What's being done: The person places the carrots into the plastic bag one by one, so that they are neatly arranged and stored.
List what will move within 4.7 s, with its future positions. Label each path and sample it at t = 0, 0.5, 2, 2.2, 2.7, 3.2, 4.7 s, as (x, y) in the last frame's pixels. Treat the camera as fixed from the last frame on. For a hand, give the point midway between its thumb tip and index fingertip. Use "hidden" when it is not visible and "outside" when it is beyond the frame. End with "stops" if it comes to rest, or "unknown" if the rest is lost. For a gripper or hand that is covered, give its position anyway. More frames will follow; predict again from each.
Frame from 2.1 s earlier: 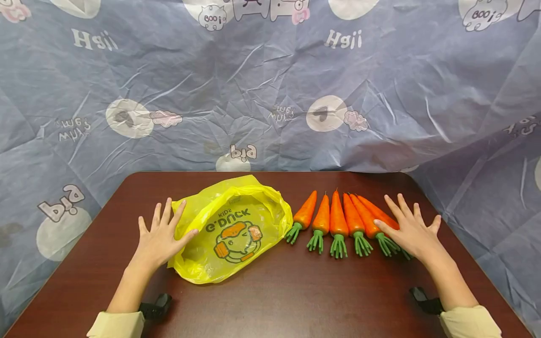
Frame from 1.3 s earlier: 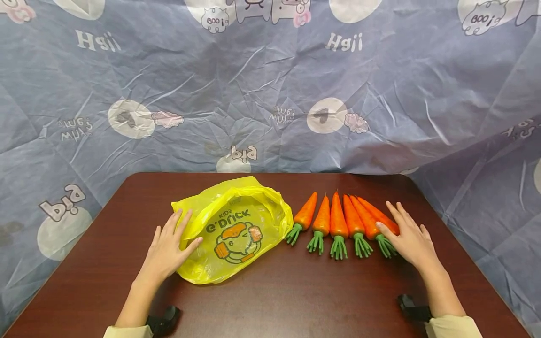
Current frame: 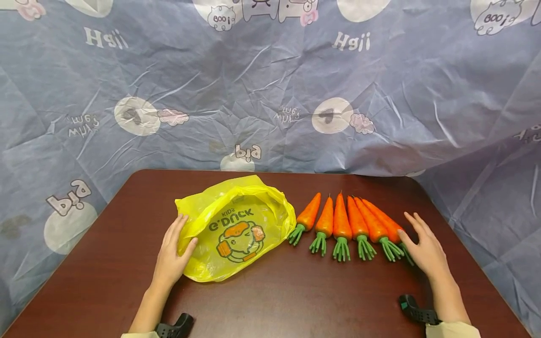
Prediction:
orange toy carrot with green stem: (386, 221) (386, 221) (394, 224) (395, 222) (394, 213) (380, 208) (308, 235)
right hand: (408, 220) (405, 225) (405, 230) (406, 228) (403, 221) (387, 219) (317, 245)

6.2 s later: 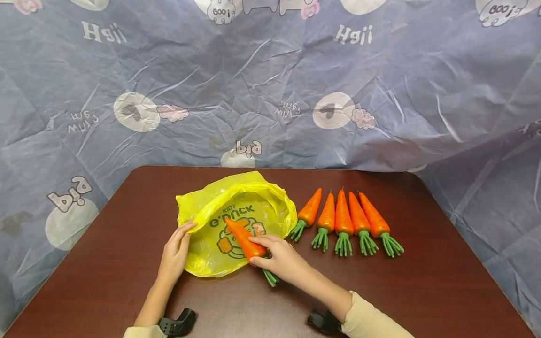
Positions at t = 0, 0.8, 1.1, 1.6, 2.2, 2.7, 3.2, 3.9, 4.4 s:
orange toy carrot with green stem: (248, 243) (215, 232) (208, 233) (201, 236) (198, 241) stops
right hand: (255, 250) (219, 234) (211, 233) (204, 237) (201, 243) (200, 245) (203, 246) (208, 241) (217, 231)

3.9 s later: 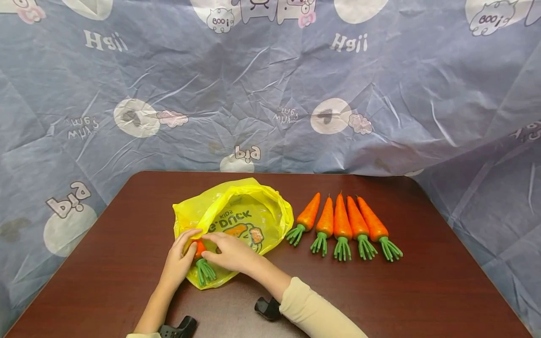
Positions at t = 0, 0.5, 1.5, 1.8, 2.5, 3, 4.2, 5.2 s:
right hand: (207, 245) (216, 236) (260, 215) (277, 212) unknown

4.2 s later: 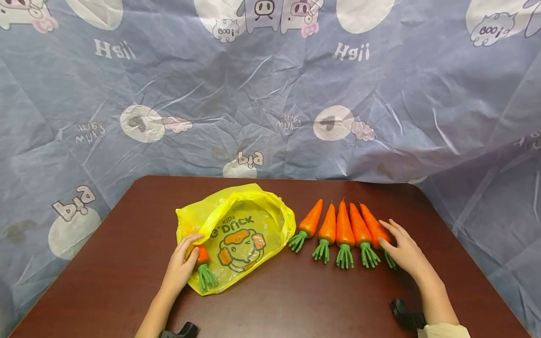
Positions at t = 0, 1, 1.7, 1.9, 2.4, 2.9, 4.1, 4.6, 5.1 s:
orange toy carrot with green stem: (375, 229) (374, 228) (375, 220) (371, 218) (353, 216) (332, 221) (285, 255) (272, 249) (251, 242)
right hand: (385, 230) (384, 236) (386, 224) (382, 222) (366, 224) (345, 231) (295, 264) (280, 258) (259, 249)

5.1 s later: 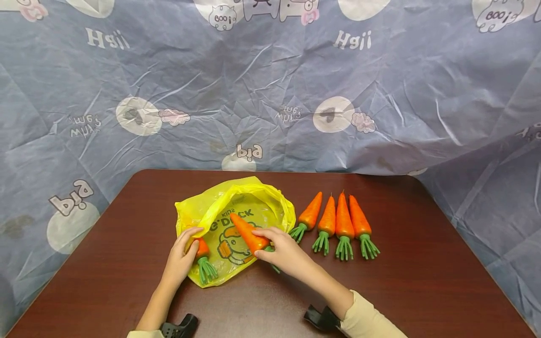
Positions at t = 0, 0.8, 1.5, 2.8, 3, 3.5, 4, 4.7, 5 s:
orange toy carrot with green stem: (251, 237) (226, 231) (216, 230) (212, 233) stops
right hand: (259, 243) (232, 234) (220, 230) (216, 231) (217, 231) (225, 227) (248, 215) (294, 210) (314, 209)

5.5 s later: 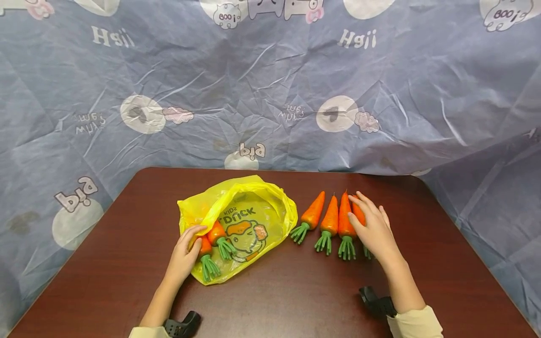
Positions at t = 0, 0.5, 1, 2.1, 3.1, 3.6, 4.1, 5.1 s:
orange toy carrot with green stem: (359, 214) (359, 214) (361, 218) (366, 218) (350, 209) (328, 209) (307, 219) (267, 235)
right hand: (353, 204) (368, 212) (364, 218) (369, 221) (353, 217) (333, 221) (312, 231) (271, 243)

